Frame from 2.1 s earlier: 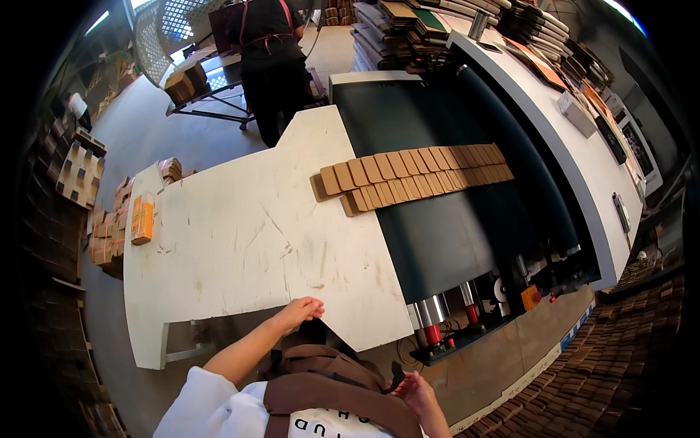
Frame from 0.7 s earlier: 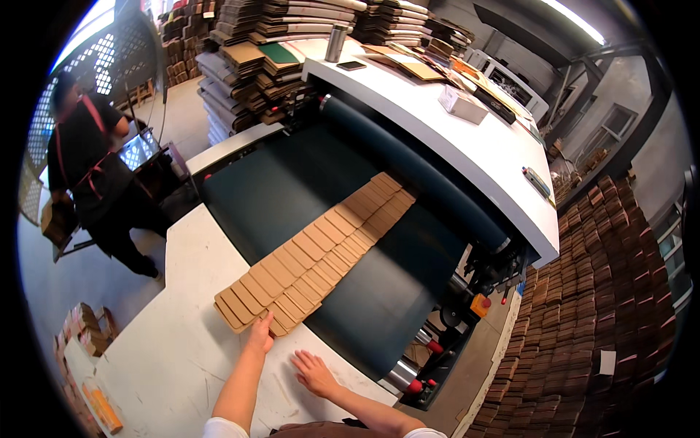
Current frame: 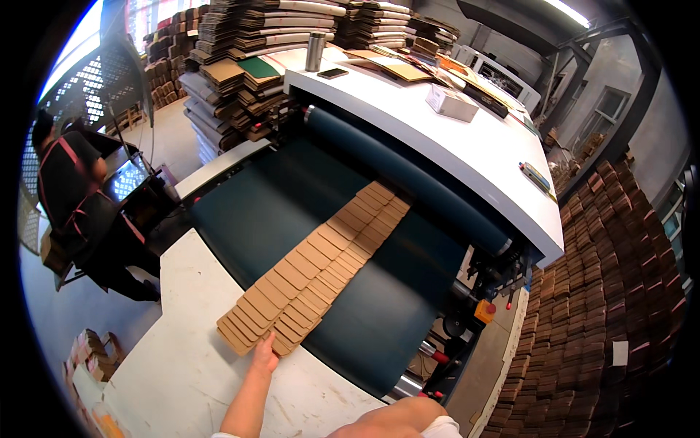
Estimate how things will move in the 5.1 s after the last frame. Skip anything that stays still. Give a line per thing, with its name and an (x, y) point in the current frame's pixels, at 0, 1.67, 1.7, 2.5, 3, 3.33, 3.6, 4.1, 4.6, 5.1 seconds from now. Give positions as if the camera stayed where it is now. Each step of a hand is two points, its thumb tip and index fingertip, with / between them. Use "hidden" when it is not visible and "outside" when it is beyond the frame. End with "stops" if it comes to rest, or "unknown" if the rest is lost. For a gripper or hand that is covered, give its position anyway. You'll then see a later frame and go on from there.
stack of flat brown cardboard box blanks: (313, 269) (317, 265) (317, 265) (339, 246) (336, 250) (332, 251) (330, 253) (335, 257) (348, 241) (360, 229)
left hand: (273, 332)/(272, 323) (277, 324)/(276, 317) (280, 317)/(279, 310) (311, 286)/(308, 280) (304, 292)/(303, 286) (301, 298)/(297, 289) (297, 302)/(294, 294) (289, 307)/(291, 299) (320, 278)/(318, 271) (360, 248)/(358, 244)
right hand: outside (311, 392)/(305, 374) (310, 393)/(304, 374) (309, 394)/(302, 375) (308, 394)/(302, 375) (308, 397)/(303, 379) (308, 396)/(302, 377) (310, 393)/(304, 374) (375, 238)/(382, 226) (389, 204)/(399, 201)

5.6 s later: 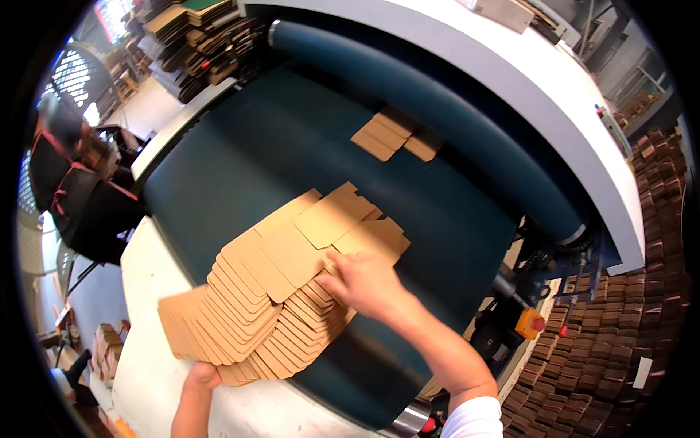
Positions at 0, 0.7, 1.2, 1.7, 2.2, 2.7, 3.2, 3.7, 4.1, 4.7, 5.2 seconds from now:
stack of flat brown cardboard box blanks: (282, 293) (272, 320) outside outside outside (240, 433) (230, 415) (242, 412) (266, 417) (236, 414) (254, 415)
left hand: (229, 338)/(233, 322) (266, 430)/(216, 342) outside outside outside outside outside outside outside outside outside
right hand: (330, 269)/(342, 246) (299, 329)/(295, 319) outside outside outside (282, 405)/(297, 401) (136, 334)/(137, 331) (155, 331)/(152, 330) (161, 338)/(157, 339) (128, 360)/(124, 352) (285, 410)/(294, 413)

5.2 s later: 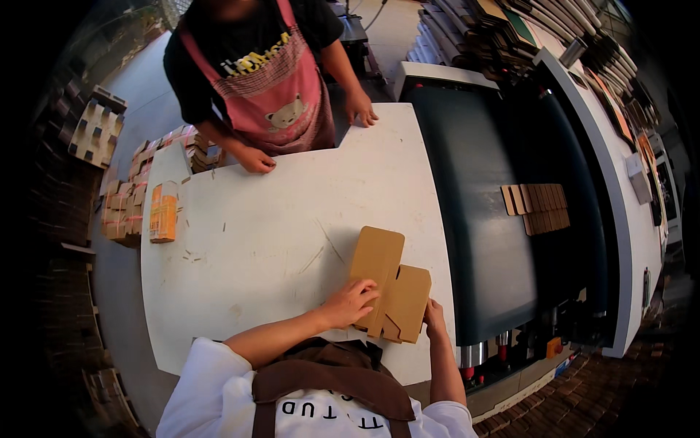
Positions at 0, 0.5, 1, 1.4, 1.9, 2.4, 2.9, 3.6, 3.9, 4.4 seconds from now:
stack of flat brown cardboard box blanks: (387, 286) (335, 272) (207, 222) (184, 220) (197, 216) stops
single flat brown cardboard box blank: hidden hidden hidden hidden (487, 201) (487, 201) (484, 200) (370, 304) (353, 299) (330, 281)
left hand: (370, 309)/(377, 294) (320, 283)/(316, 259) (186, 220)/(198, 213) (157, 221)/(156, 217) (168, 246)/(164, 235) (299, 290)/(304, 287) (321, 302)/(325, 301) (334, 250)/(336, 226) (346, 265)/(349, 254) (310, 265)/(305, 248)
right hand: (426, 294)/(417, 303) (358, 275)/(356, 268) (200, 217)/(221, 208) (172, 218)/(196, 205) (262, 245)/(263, 247) (471, 227)/(467, 223) (487, 212)/(484, 207) (422, 303)/(419, 306) (423, 259)/(421, 259) (385, 276)/(379, 281)

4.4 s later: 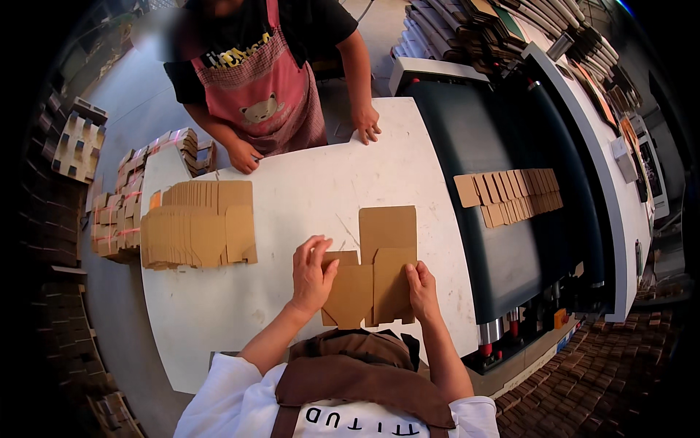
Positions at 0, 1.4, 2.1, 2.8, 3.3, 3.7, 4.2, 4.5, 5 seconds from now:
single flat brown cardboard box blank: (374, 274) (363, 286) (372, 278) (368, 271) (345, 299) (358, 308) (414, 334) (371, 286) (343, 245)
overlapping row of brown cardboard box blanks: (509, 195) (509, 195) (509, 195) (509, 195) (509, 195) (509, 195) (509, 195) (509, 195) (477, 202)
left hand: (338, 261)/(333, 245) (359, 277)/(361, 275) (350, 269)/(348, 250) (208, 214)/(179, 199) (109, 240)/(85, 245) (297, 229)/(282, 179) (376, 323)/(373, 318) (312, 281)/(316, 282) (286, 260)/(290, 255)
right hand: (409, 265)/(403, 270) (382, 267)/(372, 269) (394, 265)/(388, 265) (394, 266)/(396, 272) (381, 282)/(388, 284) (386, 308)/(392, 305) (425, 337)/(428, 332) (446, 255)/(438, 255) (457, 241)/(451, 246)

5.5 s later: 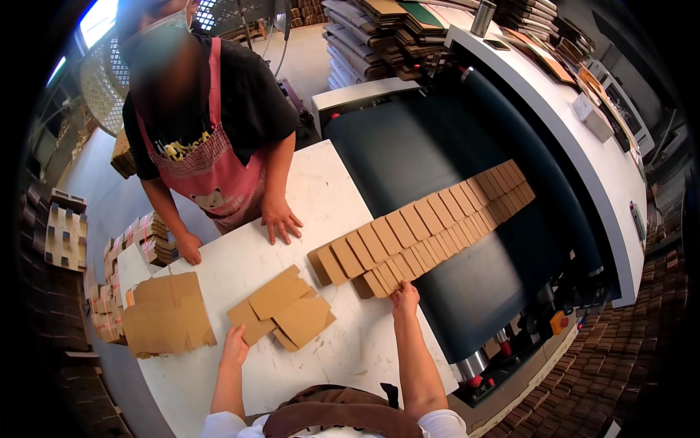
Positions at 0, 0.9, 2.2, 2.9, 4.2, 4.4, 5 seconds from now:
overlapping row of brown cardboard box blanks: (422, 231) (404, 234) (477, 214) (486, 215) (470, 225) stops
left hand: (242, 324)/(247, 318) (324, 272)/(323, 266) (382, 250)/(384, 243) (390, 255)/(389, 247) (368, 268)/(369, 259) (365, 269)/(366, 261) (358, 273)/(360, 265)
right hand: (404, 279)/(402, 281) (399, 284)/(396, 287) (373, 324)/(375, 317) stops

